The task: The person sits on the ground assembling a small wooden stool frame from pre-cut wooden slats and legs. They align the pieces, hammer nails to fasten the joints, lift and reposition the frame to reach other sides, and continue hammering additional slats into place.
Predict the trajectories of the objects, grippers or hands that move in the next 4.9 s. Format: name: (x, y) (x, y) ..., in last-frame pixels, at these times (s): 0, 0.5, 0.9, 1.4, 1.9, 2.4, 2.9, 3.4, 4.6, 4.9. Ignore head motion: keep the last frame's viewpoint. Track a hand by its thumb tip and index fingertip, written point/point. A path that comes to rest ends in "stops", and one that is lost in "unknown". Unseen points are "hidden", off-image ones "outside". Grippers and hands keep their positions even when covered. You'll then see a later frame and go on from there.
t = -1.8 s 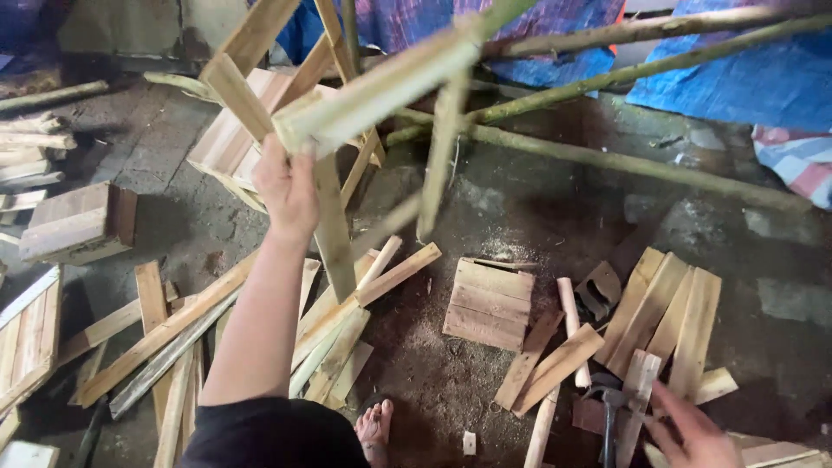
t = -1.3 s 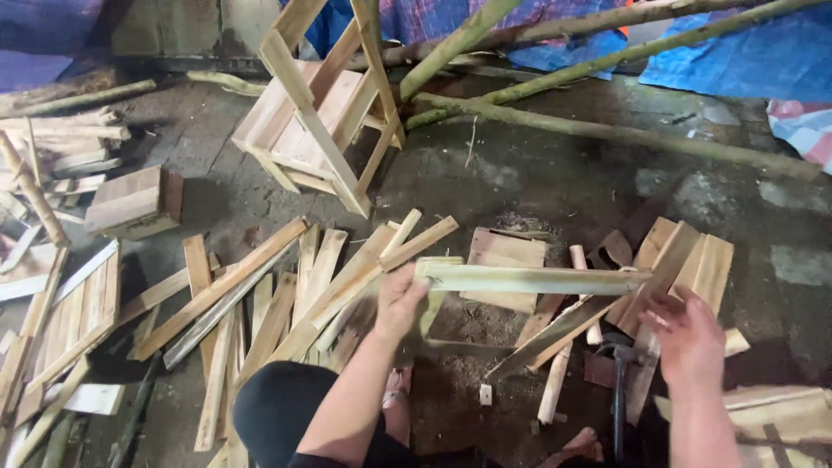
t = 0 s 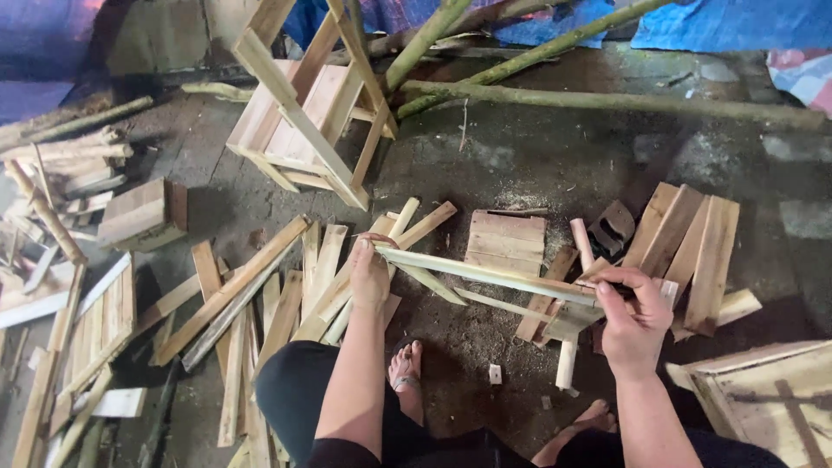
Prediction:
wooden slat frame: (494, 286) (488, 285) (484, 281) (491, 287) (495, 292) (495, 287) (503, 284) (525, 282) (551, 284) (530, 258)
left hand: (366, 240)/(378, 239) (357, 240)/(370, 241) (362, 237)/(374, 242) (378, 226)/(381, 234) (392, 240)/(389, 242) (373, 246)/(384, 244) (419, 267)/(419, 266) (441, 300)/(440, 285) (441, 293)/(442, 291) (432, 288)/(429, 280)
right hand: (600, 281)/(600, 279) (591, 282)/(572, 282) (590, 276)/(576, 283) (619, 248)/(612, 265) (616, 253)/(607, 265) (658, 260)/(613, 262) (655, 275)/(650, 271) (647, 265)/(648, 262) (637, 247)/(650, 260) (647, 240)/(650, 241)

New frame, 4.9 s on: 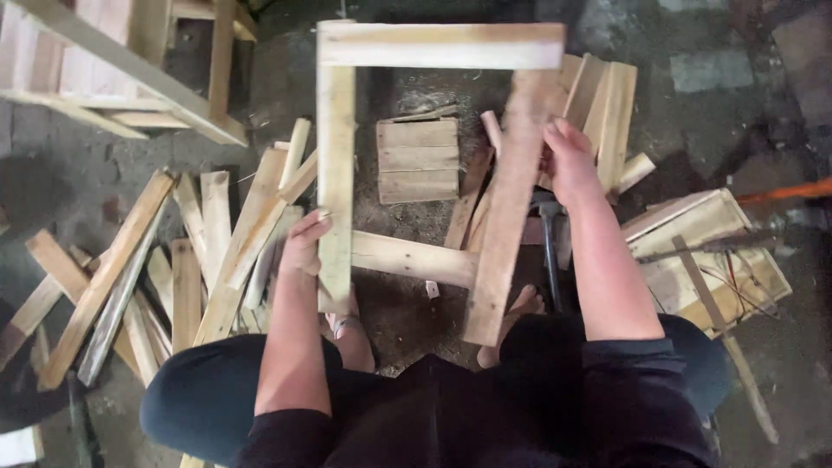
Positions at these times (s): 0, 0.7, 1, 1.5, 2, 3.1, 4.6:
wooden slat frame: (429, 169) (409, 175) (411, 173) (424, 161) (422, 140) (417, 139) (416, 138)
claw hammer: (550, 244) (553, 244) (556, 240) (540, 194) (427, 187) (379, 168) (369, 175)
left hand: (328, 225)/(323, 217) (345, 211)/(343, 208) (347, 206)/(344, 204) (364, 193)/(361, 188) (366, 178)/(365, 177) (368, 191)/(366, 200) (371, 195)/(374, 196)
right hand: (550, 127)/(552, 126) (551, 279)/(562, 274) (544, 264)/(550, 270) (527, 229)/(534, 227) (430, 220)/(433, 209) (387, 192)/(401, 199) (386, 199)/(404, 196)

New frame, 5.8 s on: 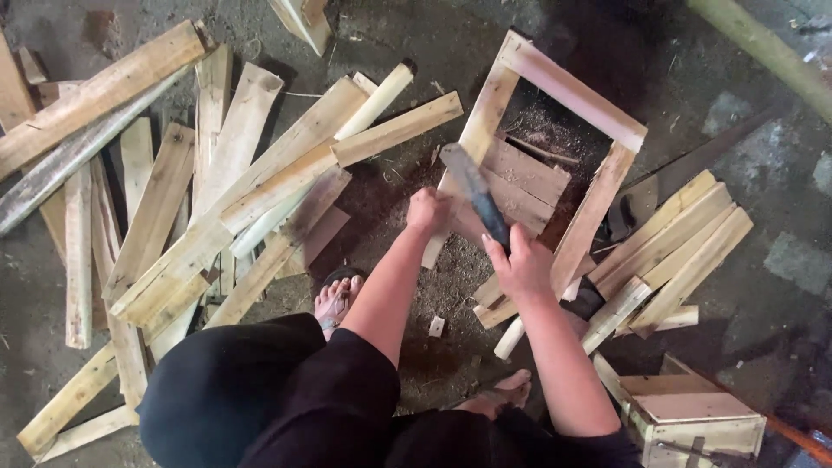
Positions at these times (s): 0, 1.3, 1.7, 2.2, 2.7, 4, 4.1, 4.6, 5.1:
claw hammer: (484, 205) (484, 180) (477, 212) (493, 226) (491, 231) (482, 217) (488, 215) (492, 211) (491, 207)
left hand: (448, 201)/(442, 203) (446, 208)/(444, 208) (440, 209)/(442, 212) (448, 209)/(442, 207) (449, 205)/(442, 207) (449, 208)/(446, 207) (448, 221)/(448, 217) (451, 205)/(441, 202) (447, 200)/(442, 204)
right hand: (479, 236)/(503, 242) (493, 212)/(513, 221) (478, 244)/(496, 260) (481, 253)/(496, 261) (484, 257)/(497, 254) (477, 243)/(498, 249) (474, 242)/(495, 250) (483, 241)/(506, 254) (484, 234)/(503, 249)

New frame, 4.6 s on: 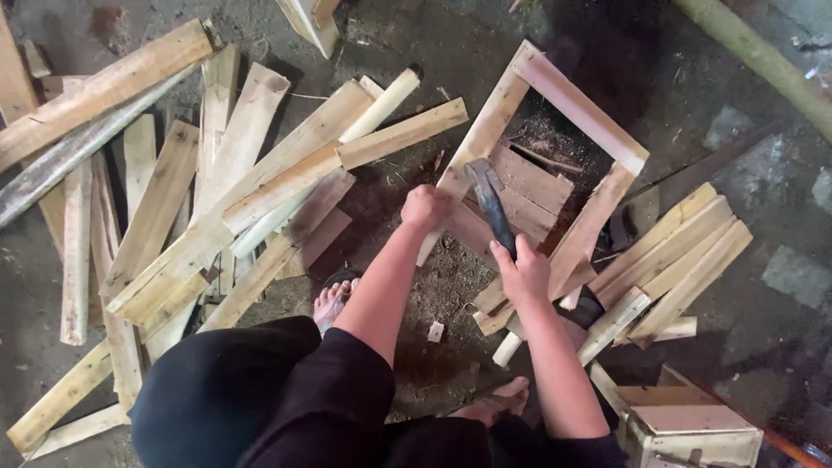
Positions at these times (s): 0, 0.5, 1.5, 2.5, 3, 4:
claw hammer: (494, 213) (492, 209) (497, 213) (494, 208) (506, 226) (478, 238)
left hand: (452, 207)/(442, 203) (449, 202)/(443, 206) (450, 207)/(438, 210) (454, 205)/(443, 207) (452, 207)/(445, 211) (455, 236)/(450, 217)
right hand: (484, 242)/(506, 256) (485, 237)/(503, 252) (488, 241)/(506, 257) (483, 238)/(502, 251) (493, 250)/(510, 265) (489, 253)/(500, 241)

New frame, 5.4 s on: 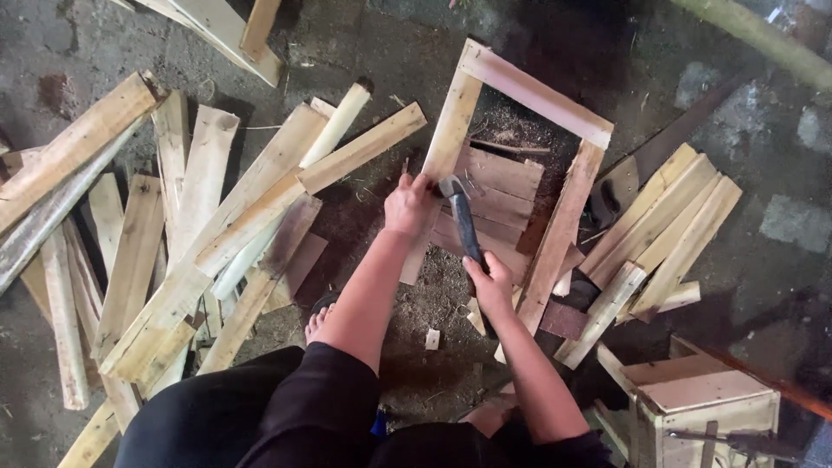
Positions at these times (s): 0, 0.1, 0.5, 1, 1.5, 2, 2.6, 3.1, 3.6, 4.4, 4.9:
claw hammer: (465, 231) (466, 233) (470, 248) (462, 225) (489, 256) (475, 256) (459, 259) (466, 248) (477, 258) (468, 261) (473, 254)
left hand: (432, 195)/(430, 186) (435, 194)/(420, 179) (421, 229)/(420, 197) (420, 226)/(419, 209) (441, 229)/(436, 206) (442, 231)/(432, 217) stops
right hand: (463, 260)/(467, 263) (462, 264)/(468, 261) (494, 259)/(499, 242) (476, 235)/(480, 215) (485, 272)/(483, 271) (483, 258)/(468, 254) (472, 258)/(448, 279) (453, 269)/(459, 260) (480, 260)/(474, 265) (475, 259)/(472, 266) (465, 269)/(470, 256)

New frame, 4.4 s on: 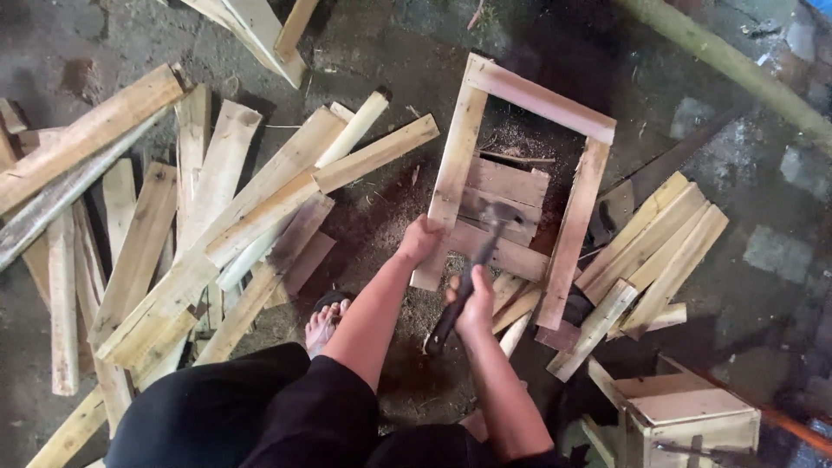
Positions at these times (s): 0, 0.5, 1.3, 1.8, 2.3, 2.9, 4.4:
wooden slat frame: (512, 185) (510, 183) (510, 180) (513, 182) (513, 184) (525, 193) (683, 412)
claw hammer: (473, 266) (478, 259) (471, 251) (466, 244) (488, 264) (502, 279) outside
left hand: (446, 234)/(434, 231) (444, 233)/(432, 228) (445, 235)/(434, 228) (445, 230)/(433, 230) (425, 208)/(426, 193) (455, 201)/(455, 208) (543, 312)/(539, 294)
right hand: (480, 265)/(476, 271) (471, 273)/(476, 261) (461, 275)/(479, 255) (453, 267)/(468, 245) (480, 287)/(492, 270) (482, 306)/(493, 302) outside

